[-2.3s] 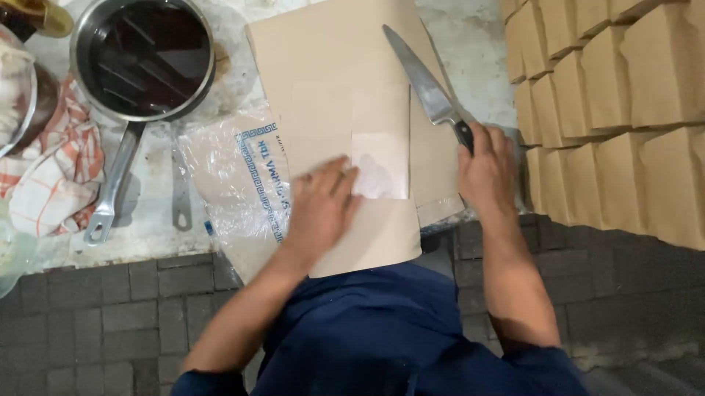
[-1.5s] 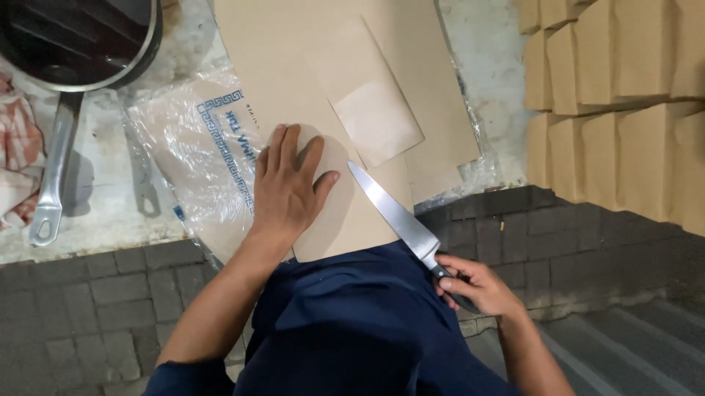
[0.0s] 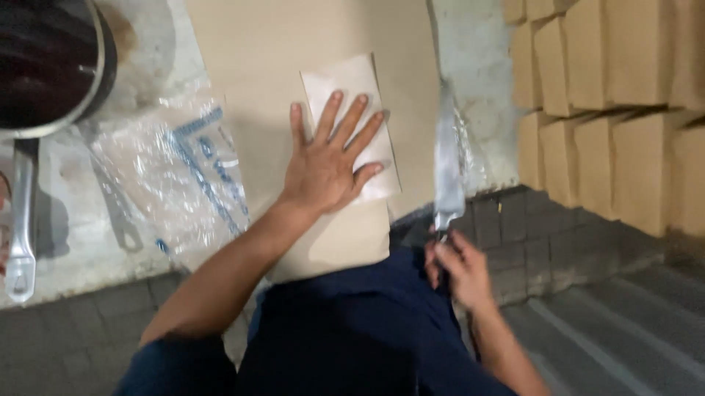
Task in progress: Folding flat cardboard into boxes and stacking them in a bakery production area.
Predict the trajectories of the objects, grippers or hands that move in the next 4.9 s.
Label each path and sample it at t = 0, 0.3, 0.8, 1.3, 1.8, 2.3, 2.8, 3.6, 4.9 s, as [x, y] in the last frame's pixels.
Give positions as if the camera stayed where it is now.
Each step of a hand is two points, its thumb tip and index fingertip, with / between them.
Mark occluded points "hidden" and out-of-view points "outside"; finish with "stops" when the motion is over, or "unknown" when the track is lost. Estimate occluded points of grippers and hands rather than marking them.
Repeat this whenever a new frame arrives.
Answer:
black-handled chef's knife: [447, 189] [453, 196] [454, 236] [416, 198] [412, 194] [412, 193] [418, 214] [434, 114] [417, 103]
piece of glossy brown wrapping paper: [350, 130] [355, 136] [353, 141] [363, 156] [364, 176] [372, 186] [366, 201] [343, 201] [253, 70]
piece of glossy brown wrapping paper: [331, 231] [331, 231] [331, 231] [331, 231] [331, 231] [331, 231] [331, 231] [331, 231] [305, 205]
left hand: [382, 166]/[381, 115] [381, 218]/[376, 150] [370, 190]/[372, 179] [395, 210]/[379, 163] [388, 154]/[382, 100] [396, 179]/[399, 129] [397, 191]/[406, 143] [354, 170]/[348, 105] [360, 257]/[352, 232]
right hand: [439, 244]/[430, 239] [443, 254]/[435, 235] [457, 283]/[449, 264] [419, 240]/[414, 231] [410, 244]/[414, 233] [405, 246]/[412, 234] [414, 265]/[427, 262] [452, 183]/[466, 157] [383, 230]/[371, 225]

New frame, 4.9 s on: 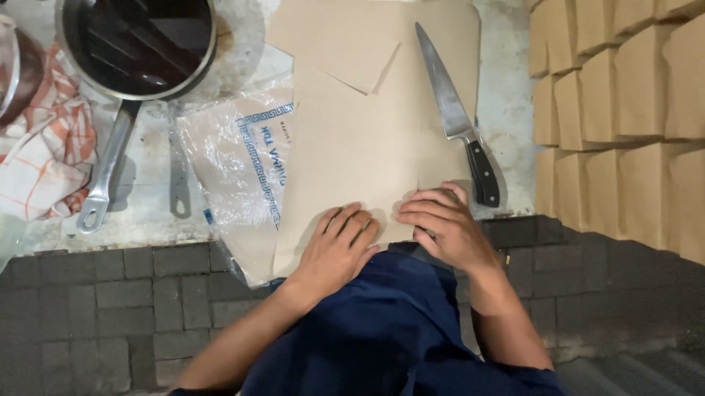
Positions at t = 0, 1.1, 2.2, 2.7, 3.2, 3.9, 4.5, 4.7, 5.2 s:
piece of glossy brown wrapping paper: [347, 187] [392, 197] [388, 195] [370, 182] [396, 187] [390, 182] [387, 175] stops
left hand: [383, 249]/[379, 223] [334, 245]/[359, 206] [333, 206]/[328, 207] [345, 241]/[350, 231] [334, 222]/[339, 207] [333, 186]/[325, 190] [329, 181]/[324, 186] stops
right hand: [408, 227]/[397, 220] [387, 239]/[379, 237] [430, 209]/[448, 189] [443, 249]/[445, 222] [447, 213]/[437, 212] [441, 196]/[466, 176] [429, 185]/[449, 173] [427, 184]/[447, 170] [417, 190]/[448, 168]

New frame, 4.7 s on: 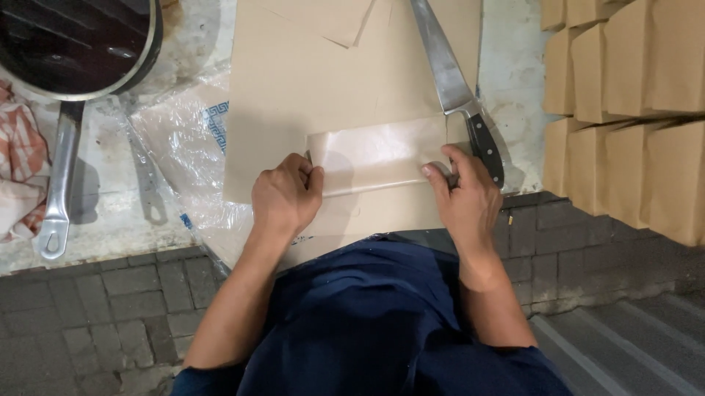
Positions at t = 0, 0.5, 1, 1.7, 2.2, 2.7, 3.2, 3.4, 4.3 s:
left hand: [314, 169]/[308, 176] [311, 169]/[306, 177] [317, 169]/[290, 132] [344, 184]/[349, 153] [340, 180]/[349, 151] [352, 190]/[350, 150] [351, 193]/[352, 149] [348, 192]/[349, 150] [336, 211]/[345, 153]
right hand: [422, 167]/[445, 149] [411, 175]/[445, 148] [412, 176]/[446, 148] [423, 188]/[452, 163] [426, 181]/[447, 168] [430, 178]/[449, 168] [354, 223]/[351, 196] [377, 219]/[370, 198] [353, 232]/[345, 203]

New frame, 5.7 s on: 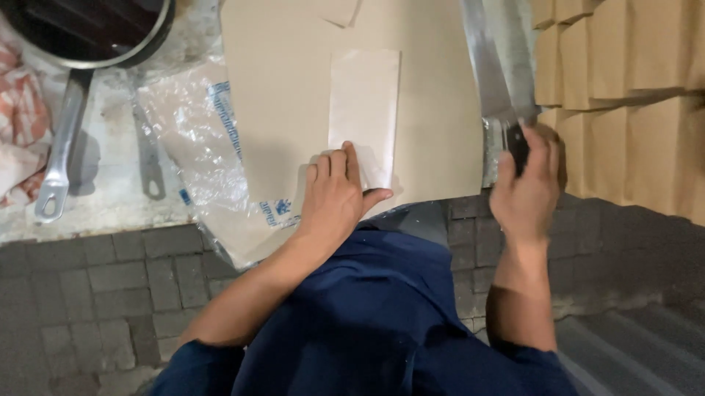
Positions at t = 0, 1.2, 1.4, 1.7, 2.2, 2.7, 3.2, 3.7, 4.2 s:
black-handled chef's knife: [497, 93] [447, 260] [447, 258] [440, 233] [416, 193] [445, 198] [444, 178] [488, 190] [484, 153]
piece of glossy brown wrapping paper: [363, 121] [407, 110] [407, 109] [408, 117] [409, 116] [409, 126] [413, 135] [410, 133] [398, 133]
left hand: [391, 192]/[348, 144] [412, 148]/[420, 110] [412, 149]/[420, 110] [422, 162]/[419, 118] [432, 164]/[438, 113] [428, 177]/[435, 126] [441, 143]/[448, 90] [437, 144]/[444, 87] [384, 85]/[395, 72]
right hand: [509, 152]/[526, 129] [458, 301]/[452, 303] [457, 301]/[447, 295] [447, 277]/[435, 275] [412, 220]/[404, 222] [435, 240]/[438, 253] [428, 216]/[422, 217] [465, 235]/[457, 227] [472, 225]/[488, 196]

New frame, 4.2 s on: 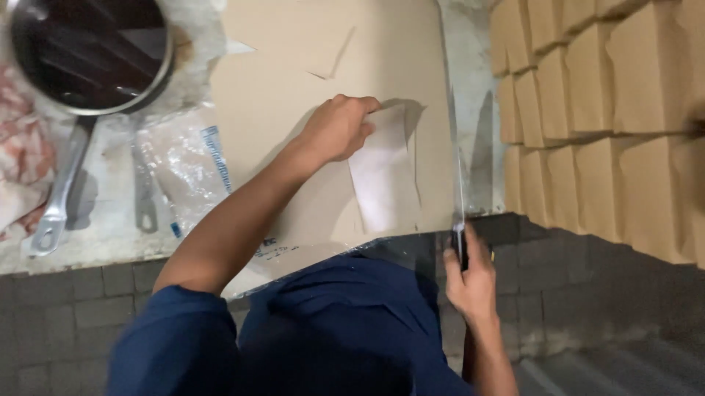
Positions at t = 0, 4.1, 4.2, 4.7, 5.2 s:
black-handled chef's knife: [458, 185] [398, 133] stops
piece of glossy brown wrapping paper: [380, 167] [277, 32] stops
kraft cardboard lidded box: hidden outside outside [355, 96] [353, 167]
left hand: [365, 125]/[376, 113] [257, 89]/[247, 61] [258, 90]/[250, 65] [300, 168]/[276, 102] [322, 226]/[319, 189]
right hand: [452, 252]/[466, 224] outside outside [365, 143]/[337, 112] [369, 201]/[434, 139]

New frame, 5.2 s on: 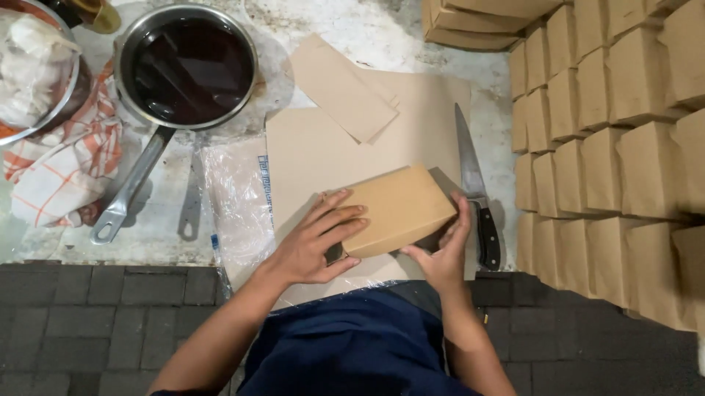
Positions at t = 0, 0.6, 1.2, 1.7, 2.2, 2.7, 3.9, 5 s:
kraft cardboard lidded box: [394, 211] [374, 202] [402, 216] [415, 218] [420, 209] [432, 213] outside outside
left hand: [362, 260]/[366, 226] [300, 142]/[281, 118] [360, 188]/[374, 157] [380, 245]/[378, 202] [386, 242]/[381, 207] [416, 268]/[401, 222] outside outside
right hand: [400, 244]/[467, 198] [400, 250]/[427, 224] [424, 267]/[453, 248] [397, 283]/[442, 230] [394, 264]/[406, 240] [411, 287]/[442, 227] [364, 139]/[363, 143] [363, 132]/[365, 134]

